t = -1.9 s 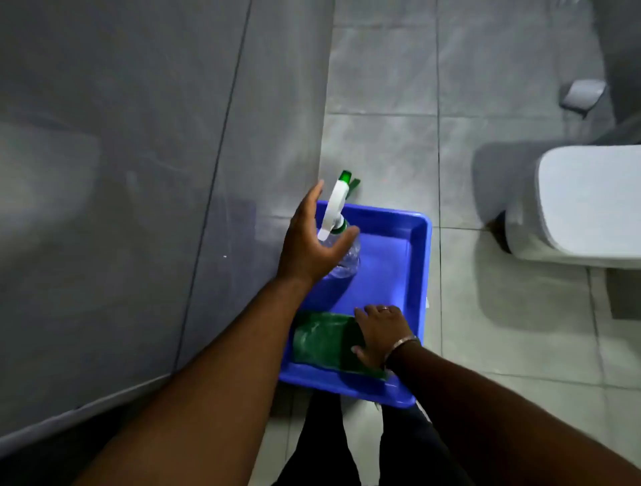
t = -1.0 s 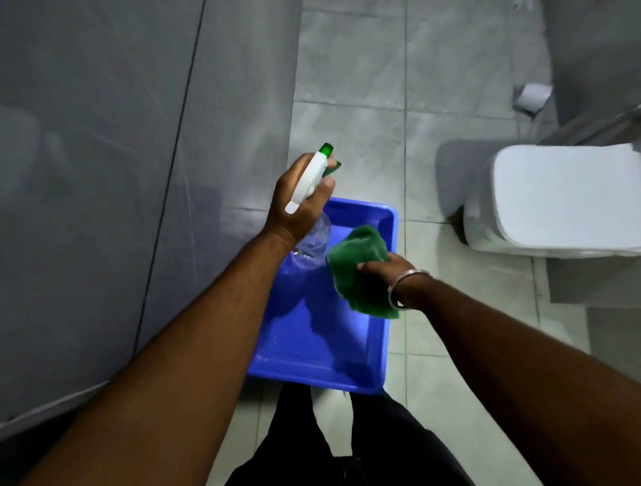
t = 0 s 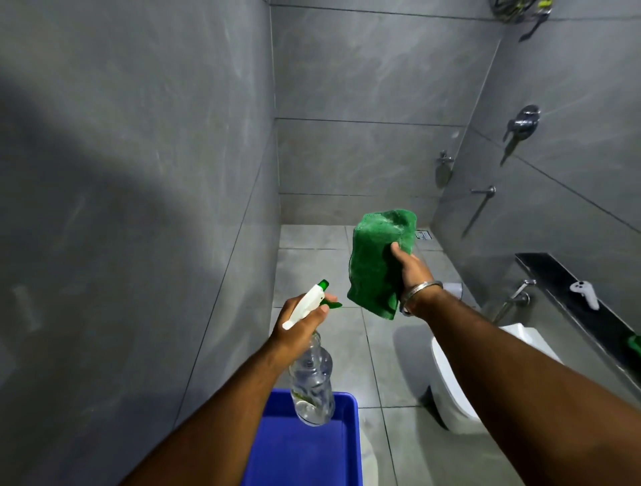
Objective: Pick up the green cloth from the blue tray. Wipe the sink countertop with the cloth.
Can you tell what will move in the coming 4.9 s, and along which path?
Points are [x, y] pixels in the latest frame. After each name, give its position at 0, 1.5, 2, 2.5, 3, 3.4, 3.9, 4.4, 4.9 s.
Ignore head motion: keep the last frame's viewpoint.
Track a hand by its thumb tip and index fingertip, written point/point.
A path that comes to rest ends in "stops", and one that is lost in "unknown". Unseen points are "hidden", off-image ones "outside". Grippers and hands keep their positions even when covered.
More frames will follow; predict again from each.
green cloth: [380, 261] [342, 376] outside outside outside outside outside outside outside
clear spray bottle with white and green trigger: [311, 361] [291, 425] stops
left hand: [326, 305]/[331, 297] [287, 439]/[246, 414] outside outside outside outside outside outside outside
right hand: [390, 243]/[381, 246] [353, 352]/[338, 358] outside outside outside outside outside outside outside

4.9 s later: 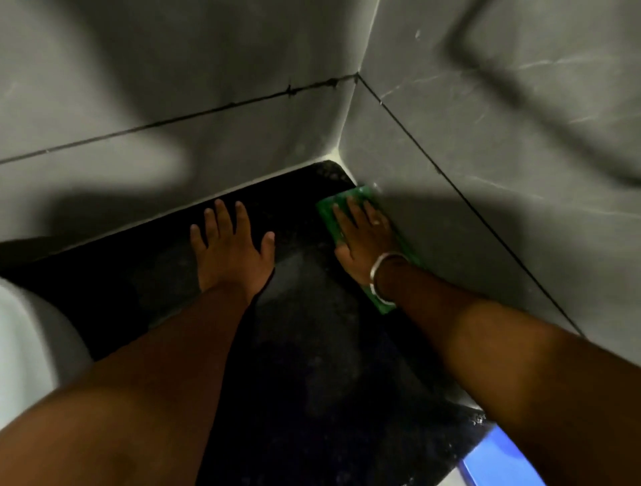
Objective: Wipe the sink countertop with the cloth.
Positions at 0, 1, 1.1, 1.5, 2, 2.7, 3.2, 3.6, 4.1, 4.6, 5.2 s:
green cloth: [366, 246] [413, 416] [379, 436] [440, 410] [450, 414] outside outside outside outside outside outside
left hand: [267, 234]/[234, 206] [257, 383]/[218, 351] [254, 382]/[217, 350] [256, 383]/[215, 348] [257, 387]/[215, 348] outside outside outside outside outside outside
right hand: [341, 248]/[341, 208] [379, 456]/[375, 393] outside/[339, 432] [408, 445]/[409, 388] [423, 441]/[419, 390] outside outside outside outside outside outside

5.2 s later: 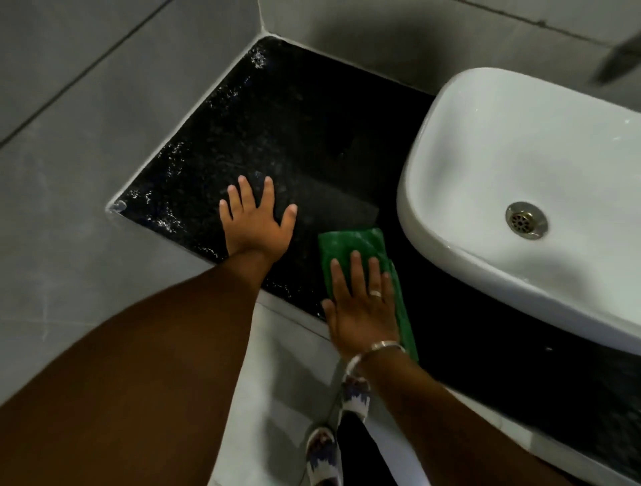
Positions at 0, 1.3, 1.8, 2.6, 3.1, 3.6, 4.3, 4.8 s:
green cloth: [366, 291] [335, 265] [211, 209] [218, 216] [176, 183] [167, 192] [266, 72] [218, 132]
left hand: [290, 207]/[265, 182] [211, 154]/[215, 128] [208, 148]/[212, 123] [247, 234]/[234, 199] [183, 196]/[190, 167] [172, 208]/[174, 180] [277, 82]/[263, 50] [225, 140]/[218, 109]
right hand: [327, 302]/[340, 261] [306, 265]/[332, 246] [192, 212]/[213, 183] [280, 144]/[292, 122] stops

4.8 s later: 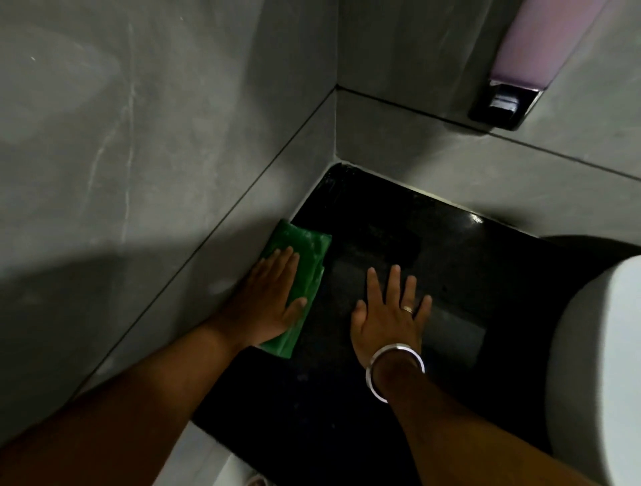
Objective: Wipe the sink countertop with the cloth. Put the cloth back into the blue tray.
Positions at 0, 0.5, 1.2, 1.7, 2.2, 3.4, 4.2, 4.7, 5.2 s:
green cloth: [290, 286] [348, 192] [344, 217] [348, 231] [327, 239] [221, 423] outside hidden outside
left hand: [300, 299]/[290, 255] [366, 197]/[345, 163] [362, 224]/[343, 185] [364, 235]/[356, 199] [340, 244]/[330, 207] [204, 455]/[214, 426] outside unknown
right hand: [361, 304]/[375, 271] [362, 304]/[376, 270] [365, 308]/[381, 273] [361, 306]/[375, 272] [362, 305]/[377, 269] [208, 392]/[250, 351] outside unknown

